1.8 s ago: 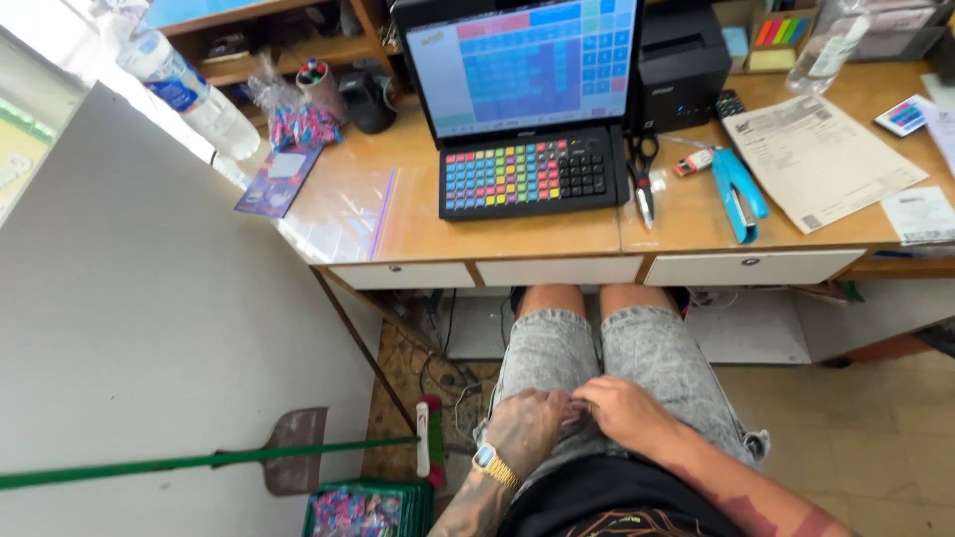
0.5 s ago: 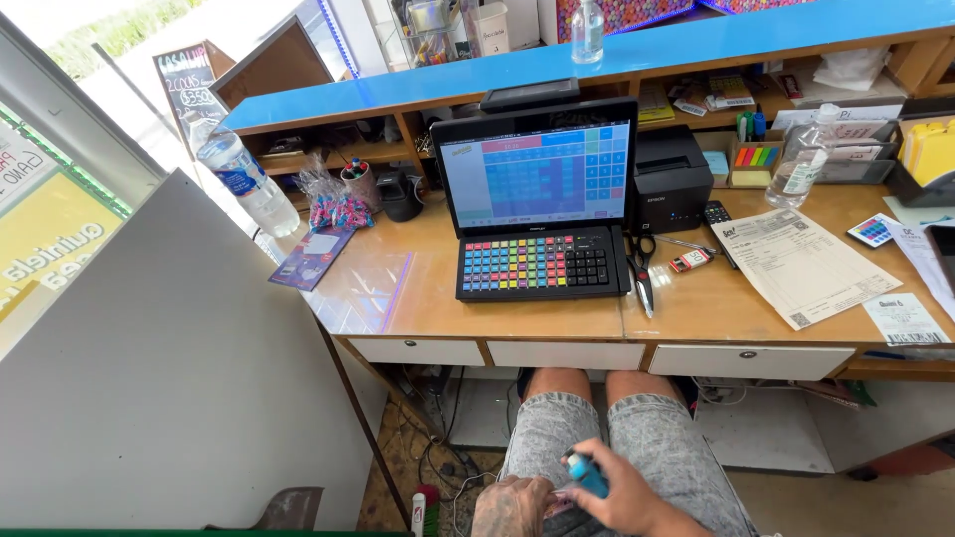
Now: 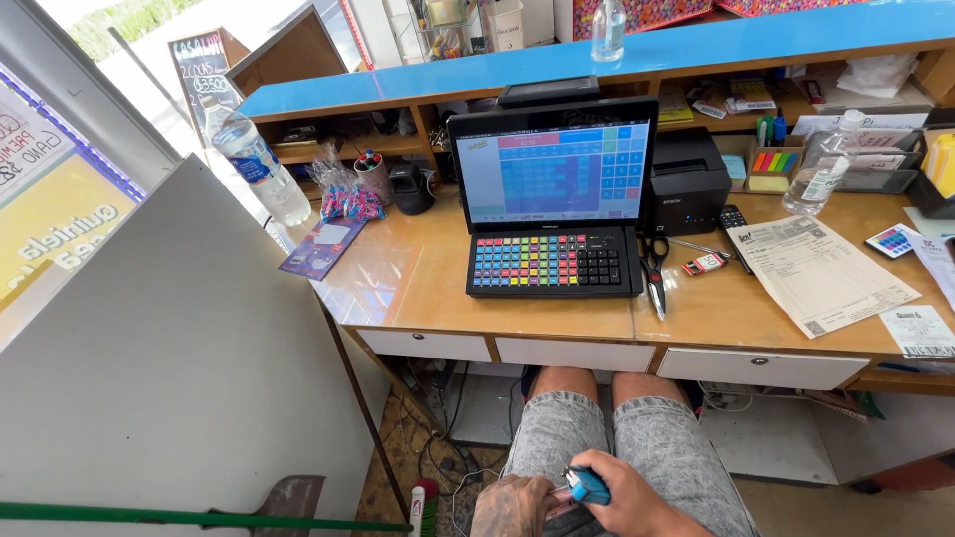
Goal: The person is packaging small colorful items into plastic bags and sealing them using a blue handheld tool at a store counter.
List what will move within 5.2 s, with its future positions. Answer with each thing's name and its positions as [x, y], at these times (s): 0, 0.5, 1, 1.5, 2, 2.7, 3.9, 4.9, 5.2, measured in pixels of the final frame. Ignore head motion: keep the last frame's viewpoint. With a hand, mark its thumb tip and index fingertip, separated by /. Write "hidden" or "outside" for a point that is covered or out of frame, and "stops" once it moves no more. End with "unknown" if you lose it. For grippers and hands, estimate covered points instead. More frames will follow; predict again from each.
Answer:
blue plier stapler: [588, 486] [607, 446] [604, 466] [591, 480] [589, 485] [597, 491] [568, 475] [693, 479] [631, 482]
small clear bag of pink and green candies: [560, 500] [556, 489] [546, 483] [544, 486] [542, 488] [548, 493] [515, 496] stops
left hand: [559, 498]/[544, 497] [547, 489]/[540, 497] [548, 483]/[546, 484] [547, 486]/[547, 488] [551, 488]/[548, 491] [557, 495]/[552, 498] [571, 506]/[569, 472] [621, 495]/[618, 477] [650, 497]/[648, 457]
right hand: [578, 495]/[569, 475] [619, 466]/[600, 430] [622, 470]/[599, 444] [606, 482]/[585, 456] [610, 478]/[586, 459] [615, 480]/[592, 465] [596, 474]/[576, 437] [716, 479]/[694, 452] [639, 490]/[634, 465]

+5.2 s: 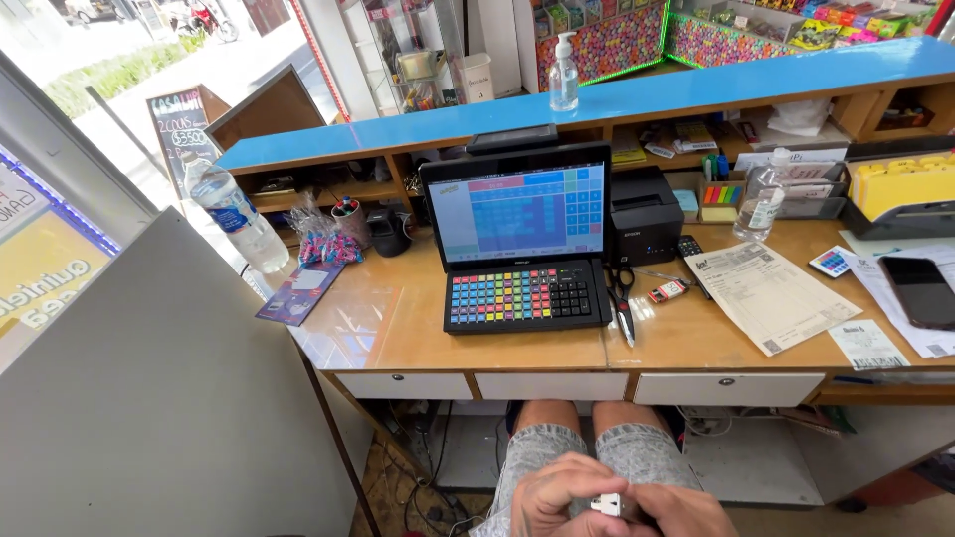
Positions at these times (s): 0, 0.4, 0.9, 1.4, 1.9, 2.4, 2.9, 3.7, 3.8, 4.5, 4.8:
blue plier stapler: [612, 510] [649, 504] [637, 498] [626, 494] [619, 501] [615, 499] [616, 502] [591, 488] [589, 487] [646, 498] [700, 514]
left hand: [628, 522]/[625, 482] [584, 474]/[583, 455] [574, 447]/[565, 431] [577, 461]/[555, 431] [564, 469]/[550, 432] [560, 456]/[547, 426] [560, 459]/[547, 426] [590, 486]/[579, 444] [589, 485]/[584, 449] outside/[602, 438] outside/[681, 486]
right hand: [622, 519]/[615, 494] [679, 496]/[650, 481] [676, 528]/[656, 500] outside/[636, 526] outside outside outside [595, 484]/outside [601, 504]/outside [645, 506]/[630, 484] [761, 488]/[725, 459]

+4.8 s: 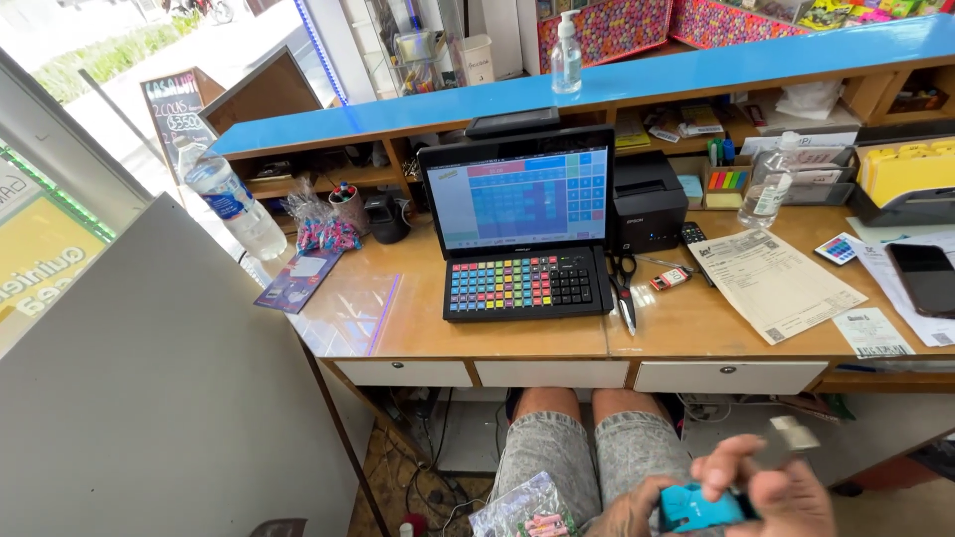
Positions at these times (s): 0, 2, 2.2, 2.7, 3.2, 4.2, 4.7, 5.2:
blue plier stapler: [704, 506] [696, 504] [692, 489] [704, 331] [702, 313] stops
small clear bag of pink and green candies: [525, 513] [525, 513] [525, 513] [519, 510] [501, 485] [518, 498] [522, 494] [566, 506]
left hand: [686, 528]/[685, 477] outside outside [490, 515]/[491, 510] [498, 497]/[504, 495] [517, 531]/[509, 498] [521, 519]/[512, 497] outside
right hand: [767, 480]/[730, 451] [671, 492]/[660, 475] [669, 483]/[660, 451] [697, 340]/[714, 330] [608, 451]/[579, 410] [582, 521]/[568, 485] [582, 512]/[577, 509] [609, 492]/[608, 486]

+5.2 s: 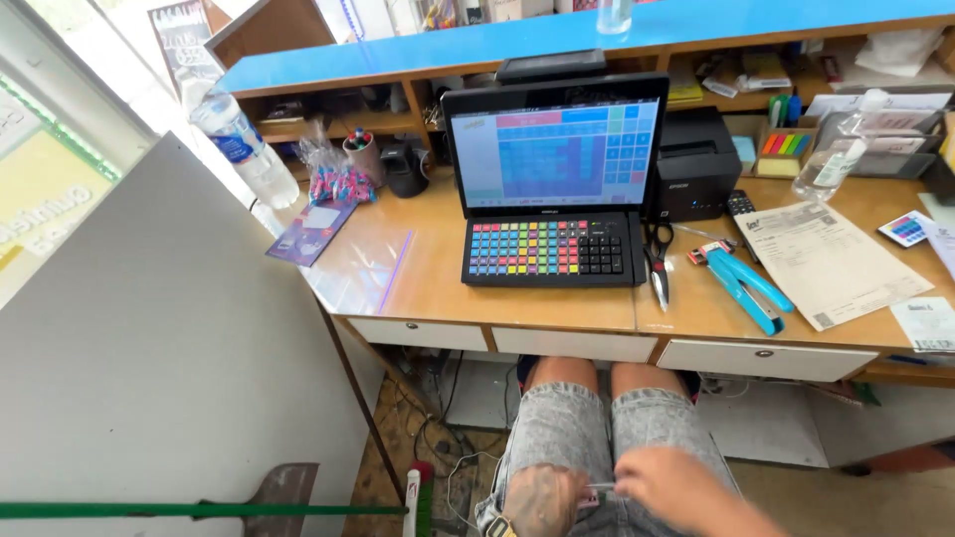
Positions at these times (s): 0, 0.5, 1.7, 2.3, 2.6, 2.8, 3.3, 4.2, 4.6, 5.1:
blue plier stapler: [745, 286] [737, 270] [617, 460] [605, 466] [600, 475] [598, 479] [604, 479] [618, 475] [620, 463] [606, 467]
small clear bag of pink and green candies: [592, 494] [585, 500] [569, 490] [574, 486] [571, 486] [569, 489] [573, 494] [574, 488] [577, 490] [552, 495]
left hand: [589, 502]/[573, 510] [563, 507]/[573, 504] [575, 485]/[554, 485] [568, 474]/[564, 480] [570, 476]/[567, 482] [572, 479]/[570, 482] [577, 486]/[571, 489] [566, 479]/[559, 486] [566, 483]/[568, 476] [524, 491]/[524, 481]
right hand: [625, 464]/[624, 457] [740, 293]/[754, 294] [613, 488]/[606, 437] [643, 467]/[606, 432] [632, 468]/[606, 444] [632, 470]/[613, 452] [642, 475]/[614, 449] [645, 465]/[612, 439] [592, 482]/[597, 442] [599, 483]/[588, 453]

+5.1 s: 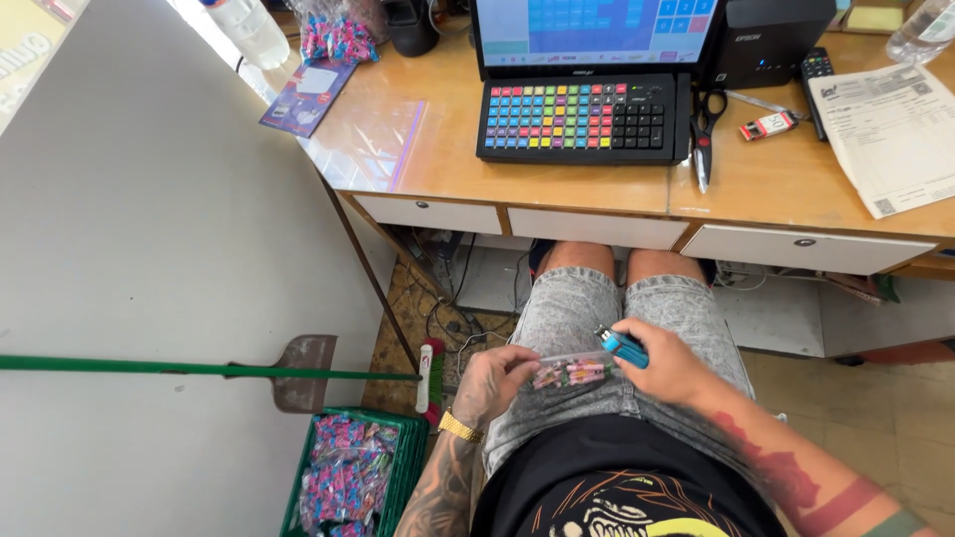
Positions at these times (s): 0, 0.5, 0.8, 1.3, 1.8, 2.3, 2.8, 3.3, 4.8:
blue plier stapler: [625, 349] [576, 353] [569, 360] [574, 358] [589, 357] [627, 324] [597, 360] [592, 366] [746, 340]
small clear bag of pink and green candies: [569, 371] [554, 372] [542, 378] [543, 375] [548, 379] [574, 378] hidden hidden [578, 406]
left hand: [541, 367]/[542, 358] [545, 361]/[543, 354] [543, 362]/[542, 355] [546, 364]/[545, 354] [539, 367]/[544, 371] [558, 380]/[549, 357] [594, 389]/[570, 331] [577, 392]/[557, 330] [589, 467]/[603, 447]
right hand: [616, 363]/[608, 335] [608, 359]/[585, 324] [598, 361]/[581, 333] [603, 360]/[586, 330] [621, 355]/[594, 332] [629, 315]/[625, 304] [598, 365]/[606, 330] [612, 361]/[607, 330] [834, 428]/[784, 372]

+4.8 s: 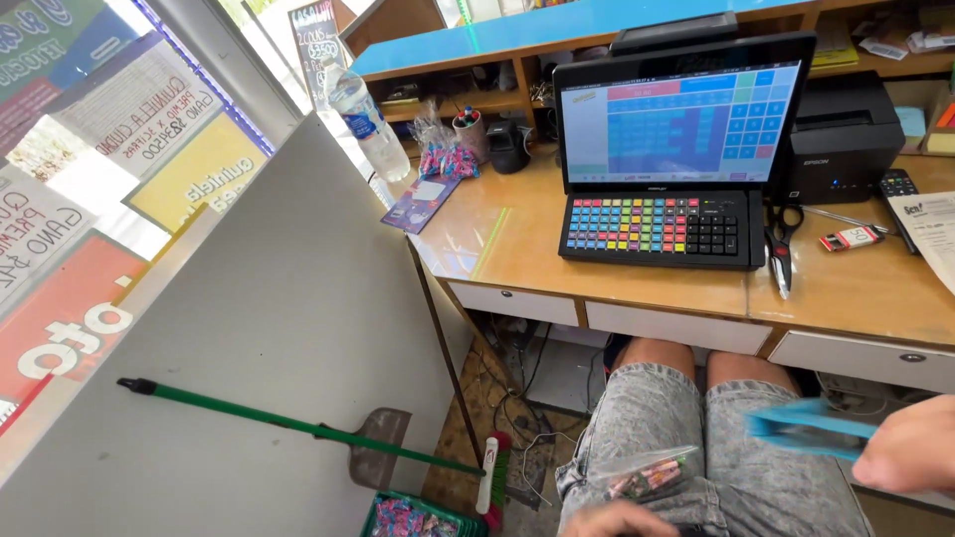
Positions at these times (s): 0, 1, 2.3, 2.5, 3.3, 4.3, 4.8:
blue plier stapler: [821, 434] [785, 503] [704, 474] [721, 475] [722, 482] [943, 496] [832, 507]
left hand: [654, 536]/[669, 523] [763, 455]/[763, 446] [691, 391]/[705, 387] [706, 397]/[717, 389] [708, 401]/[718, 387] [840, 511]/[830, 490] [734, 480]/[733, 487]
right hand: outside/[868, 473] [790, 485]/[786, 468] outside/[721, 489] [732, 463]/[709, 433] [745, 507]/[722, 458] outside [850, 453]/[796, 445]

